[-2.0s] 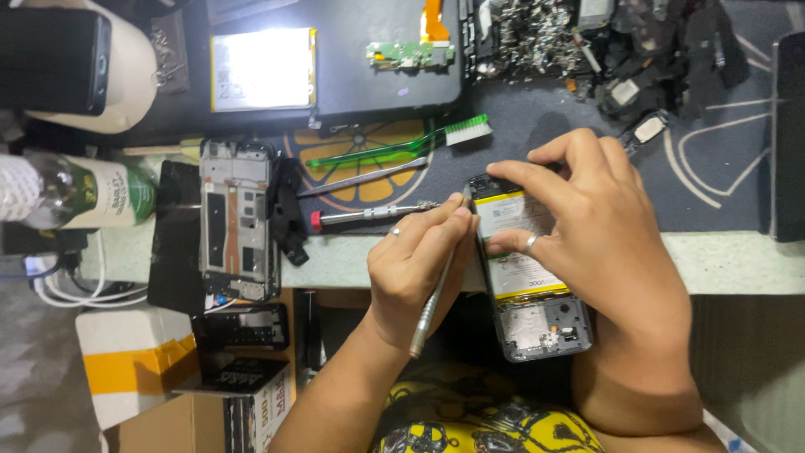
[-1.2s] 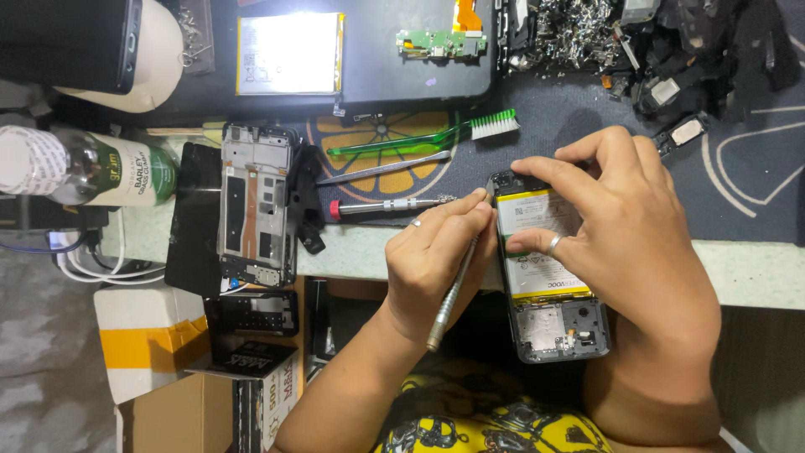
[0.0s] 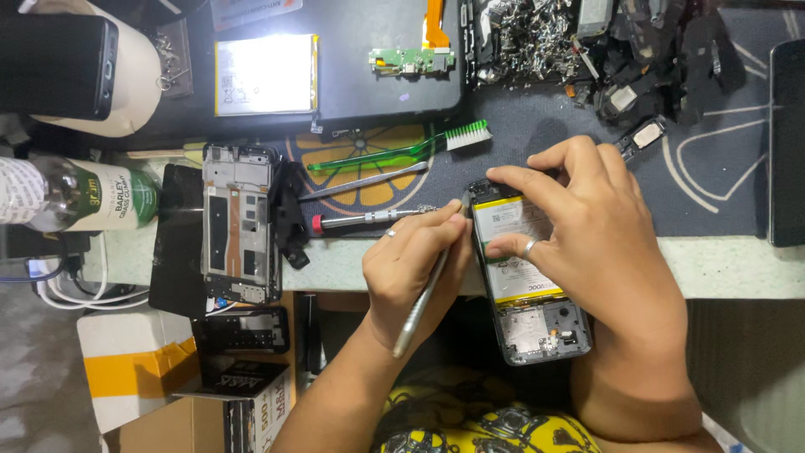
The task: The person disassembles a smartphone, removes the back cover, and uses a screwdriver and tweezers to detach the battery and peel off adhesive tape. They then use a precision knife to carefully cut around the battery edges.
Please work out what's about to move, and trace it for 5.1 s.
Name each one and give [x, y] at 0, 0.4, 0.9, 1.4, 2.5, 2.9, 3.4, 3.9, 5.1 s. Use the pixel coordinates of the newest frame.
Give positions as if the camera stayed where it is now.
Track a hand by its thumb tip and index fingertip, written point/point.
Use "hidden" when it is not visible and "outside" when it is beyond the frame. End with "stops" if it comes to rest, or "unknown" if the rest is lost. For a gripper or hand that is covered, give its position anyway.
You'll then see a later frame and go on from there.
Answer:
opened smartphone with yellow-edged battery: [527, 271] [528, 271] [528, 270] [528, 271] [525, 270] [524, 275] [530, 269] [578, 244] [582, 258]
silver precision knife: [428, 287] [425, 287] [430, 291] [432, 289] [431, 288] [428, 279] [434, 278] [441, 312] [442, 322]
left hand: [466, 224]/[456, 223] [466, 223]/[456, 222] [470, 229]/[462, 228] [467, 228]/[461, 221] [466, 230]/[457, 224] [464, 219]/[456, 218] [460, 229]/[458, 219] [471, 263]/[466, 248] [473, 270]/[471, 256]
right hand: [488, 247]/[498, 172] [488, 248]/[496, 174] [489, 248]/[497, 174] [489, 248]/[496, 174] [488, 250]/[495, 174] [487, 250]/[494, 177] [490, 261]/[497, 174] [500, 243]/[494, 191] [502, 245]/[495, 207]

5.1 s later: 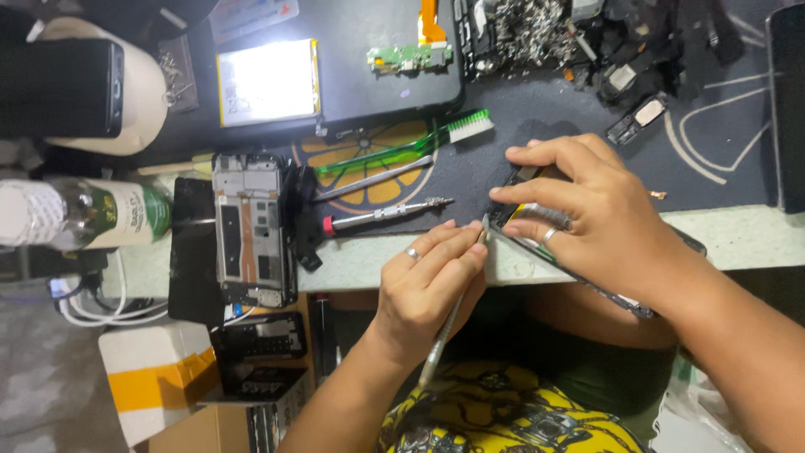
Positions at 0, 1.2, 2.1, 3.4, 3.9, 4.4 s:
silver precision knife: [453, 312] [449, 306] [454, 310] [440, 304] [449, 314] [434, 284]
left hand: [481, 259]/[478, 244] [476, 254]/[471, 243] [478, 251]/[474, 244] [473, 263]/[468, 252] [475, 260]/[473, 251] [472, 240]/[463, 236]

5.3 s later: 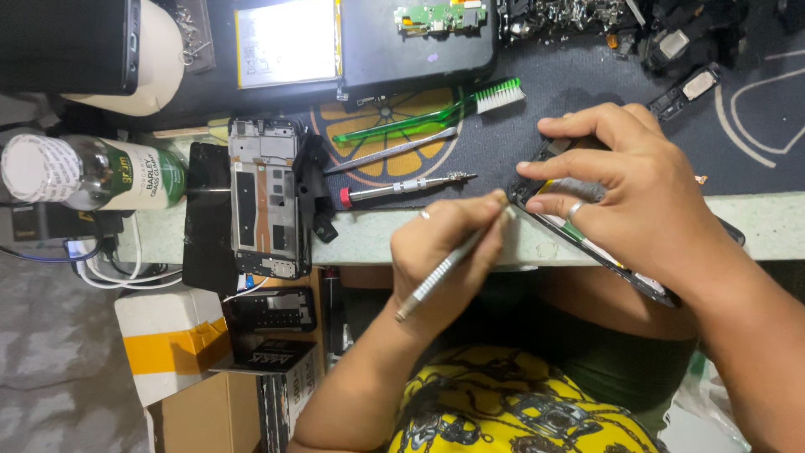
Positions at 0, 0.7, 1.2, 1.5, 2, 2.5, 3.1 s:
silver precision knife: [454, 258] [472, 282] [451, 270] [462, 274] [473, 284] [461, 278] [470, 276]
left hand: [500, 221]/[490, 205] [498, 229]/[500, 220] [493, 233]/[489, 220] [498, 234]/[495, 224] [503, 226]/[500, 217] [498, 232]/[492, 222] [501, 222]/[498, 216]

